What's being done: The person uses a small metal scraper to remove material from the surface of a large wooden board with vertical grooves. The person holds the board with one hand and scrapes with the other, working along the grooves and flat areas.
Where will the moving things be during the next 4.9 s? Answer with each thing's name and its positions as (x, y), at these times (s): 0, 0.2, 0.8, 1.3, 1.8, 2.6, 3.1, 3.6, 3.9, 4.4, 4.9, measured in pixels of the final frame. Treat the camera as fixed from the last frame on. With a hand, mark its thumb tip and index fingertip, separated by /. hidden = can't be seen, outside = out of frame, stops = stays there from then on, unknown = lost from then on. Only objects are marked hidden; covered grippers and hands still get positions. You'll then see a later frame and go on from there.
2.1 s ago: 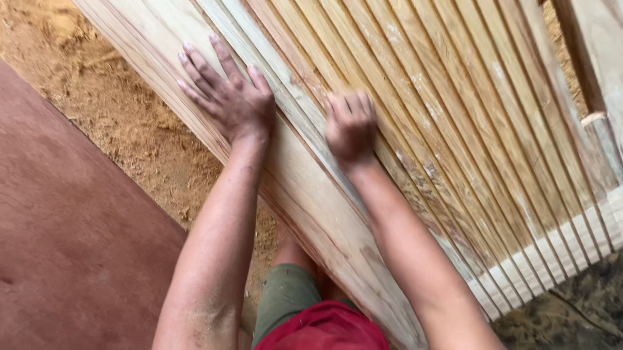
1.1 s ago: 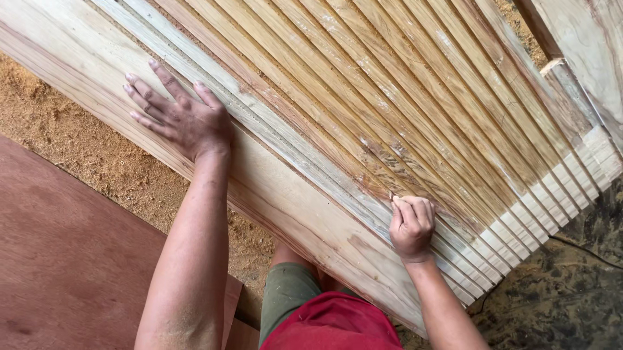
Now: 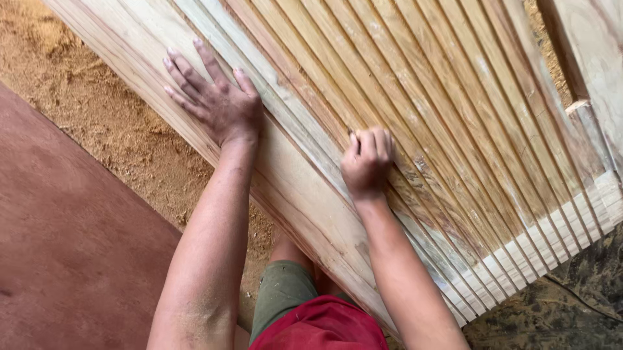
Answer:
small dark metal scraper: (356, 141) (368, 159) (354, 142) (325, 91) (325, 91) (315, 91) (304, 80) (289, 57) (284, 46) (284, 46) (264, 13)
left hand: (234, 71)/(190, 42) (234, 71)/(191, 42) (235, 70)/(189, 40) (238, 65)/(191, 34) (272, 78)/(251, 59) (327, 96)/(312, 101) (308, 81)/(308, 88) (251, 7)/(236, 16) (169, 2)/outside outside outside
right hand: (358, 137)/(359, 143) (367, 151)/(369, 156) (345, 122)/(345, 124) (396, 69)/(443, 42) (409, 71)/(461, 44) (408, 73)/(459, 46) (401, 77)/(451, 50) (403, 82)/(454, 56) (407, 84)/(453, 61) (292, 81)/(302, 53) (269, 16)/(261, 1)

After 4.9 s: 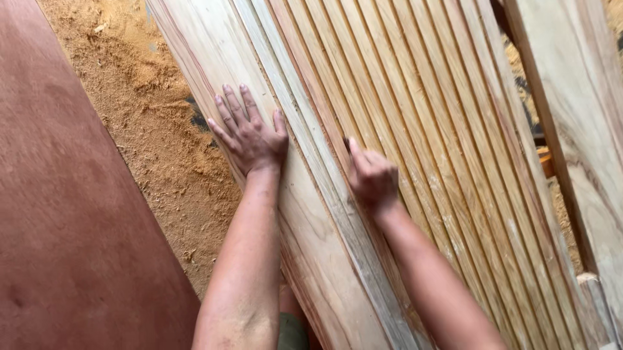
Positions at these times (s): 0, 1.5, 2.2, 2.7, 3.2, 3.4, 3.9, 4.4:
small dark metal scraper: (350, 149) (299, 44) (308, 50) (303, 43) (338, 125) (350, 148) (341, 126) (341, 124)
right hand: (354, 153)/(351, 141) (307, 58)/(304, 49) (313, 62)/(311, 55) (304, 57)/(306, 51) (337, 121)/(341, 123) (346, 134)/(348, 137) (338, 117)/(339, 119) (339, 116)/(340, 122)

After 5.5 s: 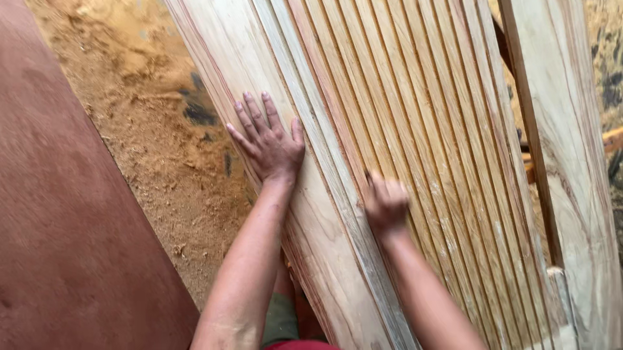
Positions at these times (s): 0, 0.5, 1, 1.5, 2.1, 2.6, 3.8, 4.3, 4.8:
small dark metal scraper: (370, 180) (381, 236) (403, 286) (402, 259) (404, 264) (399, 261) (362, 187) (322, 218) hidden
left hand: (296, 119)/(261, 93) (322, 170)/(309, 132) (337, 179)/(322, 142) (377, 239)/(381, 208) (369, 227)/(374, 199) (367, 226)/(372, 200) (346, 217)/(357, 192) (311, 216)/(325, 213) (286, 237)/(296, 238)
right hand: (372, 179)/(371, 172) (382, 232)/(384, 230) (401, 277)/(402, 273) (401, 254)/(404, 252) (403, 252)/(406, 250) (399, 252)/(400, 249) (362, 194)/(366, 185) (333, 258)/(357, 250) (337, 281)/(352, 279)

